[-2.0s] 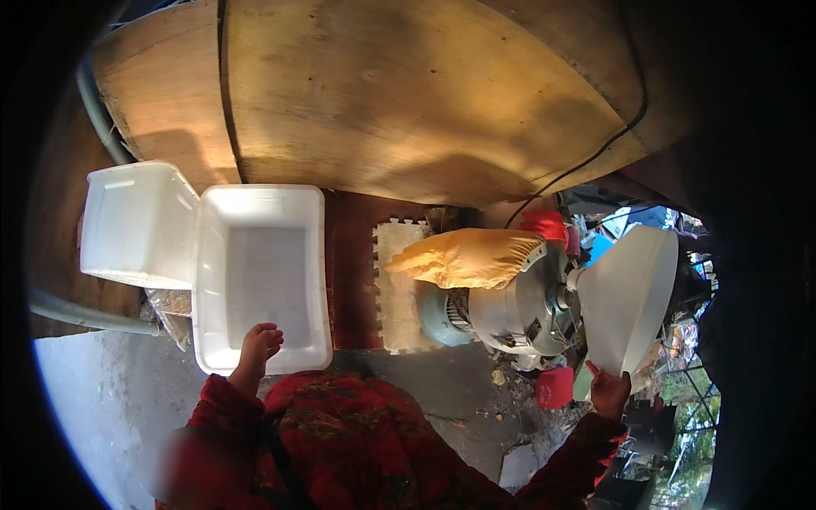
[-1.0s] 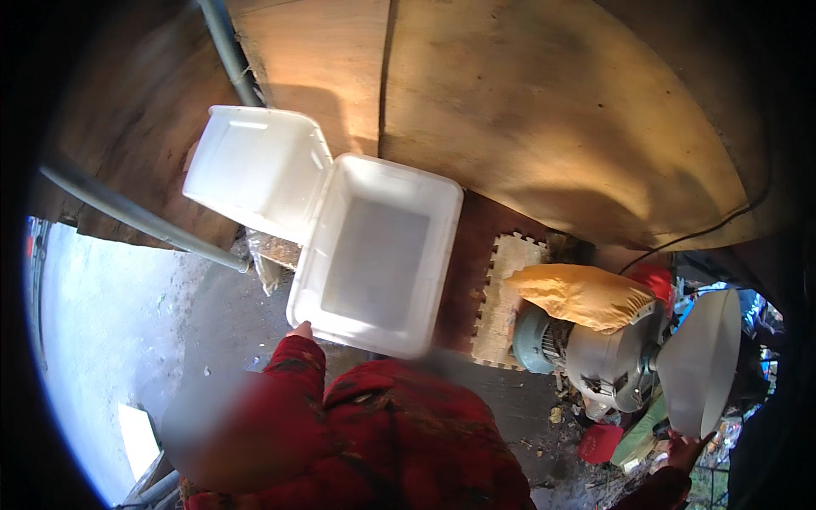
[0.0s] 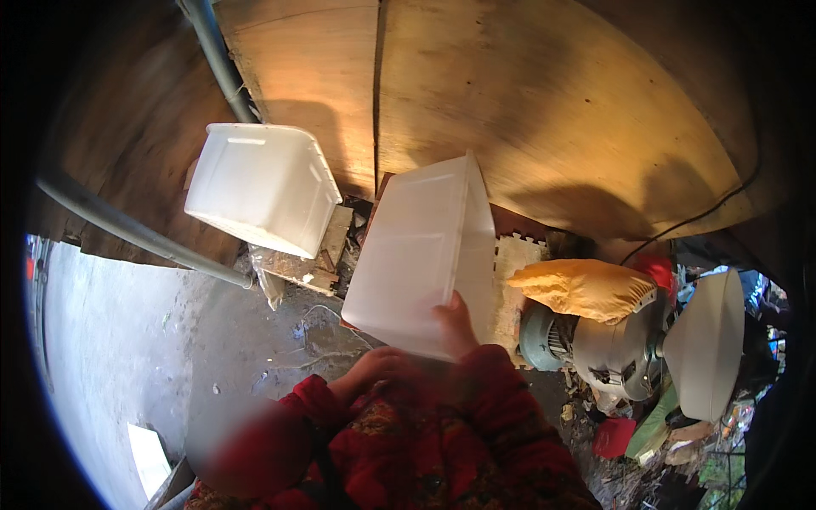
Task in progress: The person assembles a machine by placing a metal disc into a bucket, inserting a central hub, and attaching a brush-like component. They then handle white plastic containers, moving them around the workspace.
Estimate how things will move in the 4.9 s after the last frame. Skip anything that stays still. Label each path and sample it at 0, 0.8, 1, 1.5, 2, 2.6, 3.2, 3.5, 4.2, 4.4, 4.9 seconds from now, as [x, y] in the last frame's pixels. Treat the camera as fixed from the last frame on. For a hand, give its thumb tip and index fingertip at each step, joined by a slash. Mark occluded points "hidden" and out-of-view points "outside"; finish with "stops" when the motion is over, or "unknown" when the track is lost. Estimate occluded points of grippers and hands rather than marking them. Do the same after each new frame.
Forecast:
white plastic tub: [421, 255] [442, 321] [438, 316] [444, 298] [706, 305] [711, 339] [683, 359] stops
left hand: [400, 364]/[408, 359] [358, 370]/[364, 375] [348, 365]/[356, 376] [359, 365]/[399, 367] [523, 259]/[544, 250] [357, 374]/[361, 373] [291, 443]/[295, 439] [260, 417]/[264, 417] [285, 492]/[282, 490] [229, 474]/[236, 475] [206, 485]/[211, 483]
right hand: [431, 310]/[430, 295] [506, 378]/[494, 363] [502, 371]/[494, 352] [507, 420]/[507, 376] [660, 476]/[656, 446] [653, 426]/[650, 399] [588, 374]/[586, 363] [400, 334]/[392, 332] [236, 289]/[242, 296] [186, 296]/[192, 304] [143, 389]/[146, 387]

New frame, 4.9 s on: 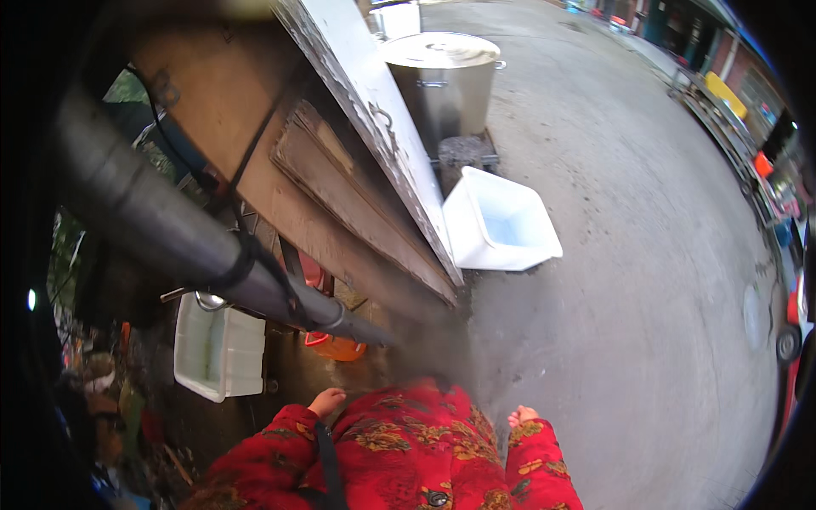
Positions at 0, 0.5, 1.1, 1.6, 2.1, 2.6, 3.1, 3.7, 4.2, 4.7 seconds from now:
white plastic tub: [500, 223] [496, 216] [500, 216] [521, 265] [453, 448] outside outside outside outside outside
left hand: [342, 397]/[343, 396] [367, 476]/[372, 480] [538, 466]/[533, 469] [615, 448]/[613, 448] [581, 476]/[577, 473] [376, 508]/[366, 490] outside/[304, 509] outside outside outside
right hand: [519, 406]/[517, 409] [473, 256]/[490, 252] [520, 229]/[523, 228] [552, 306]/[552, 314] [486, 382]/[477, 377] [337, 473]/[341, 482] outside [195, 505]/[205, 508] outside outside

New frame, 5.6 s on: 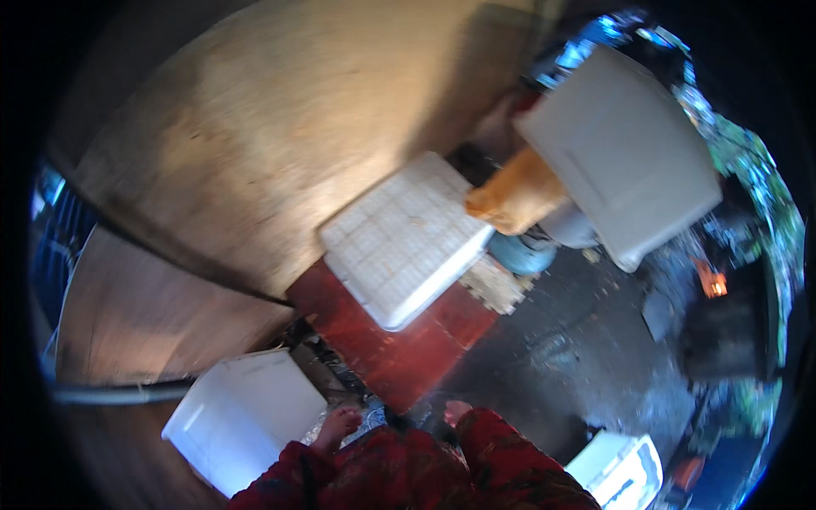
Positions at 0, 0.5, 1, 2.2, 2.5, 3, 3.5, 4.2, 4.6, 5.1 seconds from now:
left hand: [351, 414]/[355, 412] [361, 407]/[357, 400] [430, 426]/[427, 428] [555, 341]/[552, 343] [550, 336]/[547, 334] [631, 299]/[630, 301] [641, 261]/[637, 262] [673, 279]/[668, 279] [695, 267]/[689, 265] [701, 266]/[699, 267]
right hand: [449, 395]/[447, 401] [508, 490]/[495, 492] [527, 506]/[523, 508] [616, 443]/[612, 442] [619, 440]/[614, 440] [676, 377]/[672, 378] [678, 362]/[670, 367] [687, 346]/[676, 355] [682, 353]/[667, 361] [697, 346]/[687, 349]

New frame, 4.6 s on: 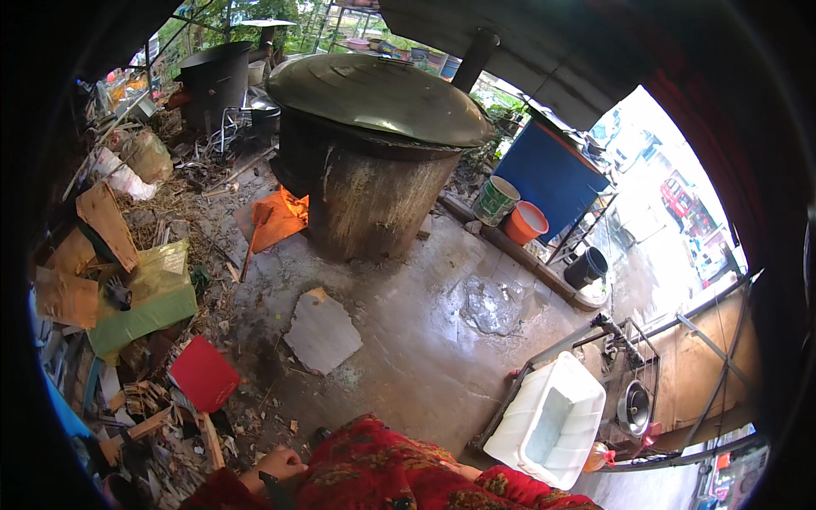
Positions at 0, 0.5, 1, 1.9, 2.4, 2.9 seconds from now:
black smartphone: hidden hidden hidden [426, 392] [443, 408] [443, 401]
left hand: [304, 467]/[298, 468] [312, 487]/[311, 480] [324, 496]/[315, 484] [393, 411]/[399, 404] [418, 402]/[460, 405] [419, 392]/[454, 392]
right hand: [441, 466]/[441, 468] [448, 472]/[441, 466] [464, 438]/[466, 433] [468, 382]/[448, 380] [473, 383]/[463, 374] [467, 410]/[466, 388]

